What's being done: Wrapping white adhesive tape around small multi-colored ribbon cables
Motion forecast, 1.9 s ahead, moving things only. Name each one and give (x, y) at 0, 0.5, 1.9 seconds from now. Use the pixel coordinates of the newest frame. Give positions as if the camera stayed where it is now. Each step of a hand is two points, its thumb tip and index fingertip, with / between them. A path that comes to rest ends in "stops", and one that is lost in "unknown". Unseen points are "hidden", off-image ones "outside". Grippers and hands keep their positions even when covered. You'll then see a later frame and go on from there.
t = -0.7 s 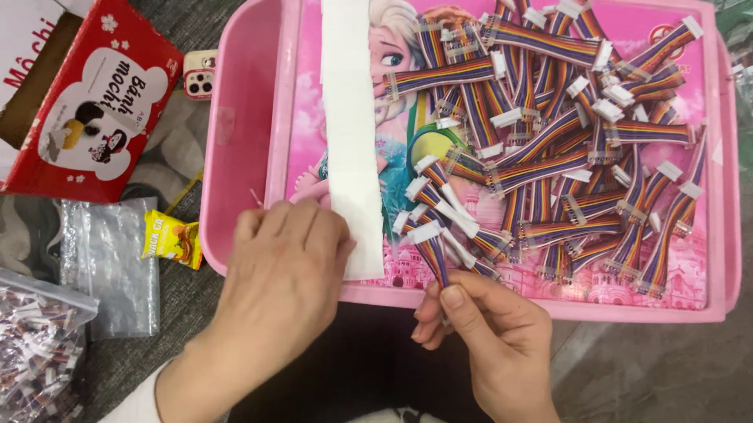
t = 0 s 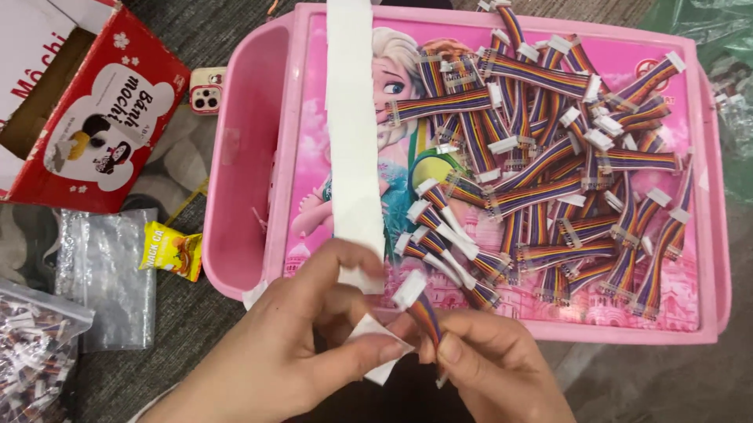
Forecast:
multi-colored ribbon cable with white connector: (427, 322) (420, 293) (427, 343)
small piece of white adhesive tape: (380, 347) (409, 316) (420, 325)
left hand: (386, 353)/(376, 284) (420, 343)/(413, 344) (402, 360)/(402, 351)
right hand: (449, 345)/(423, 348) (442, 329)/(430, 302) (436, 361)/(458, 352)

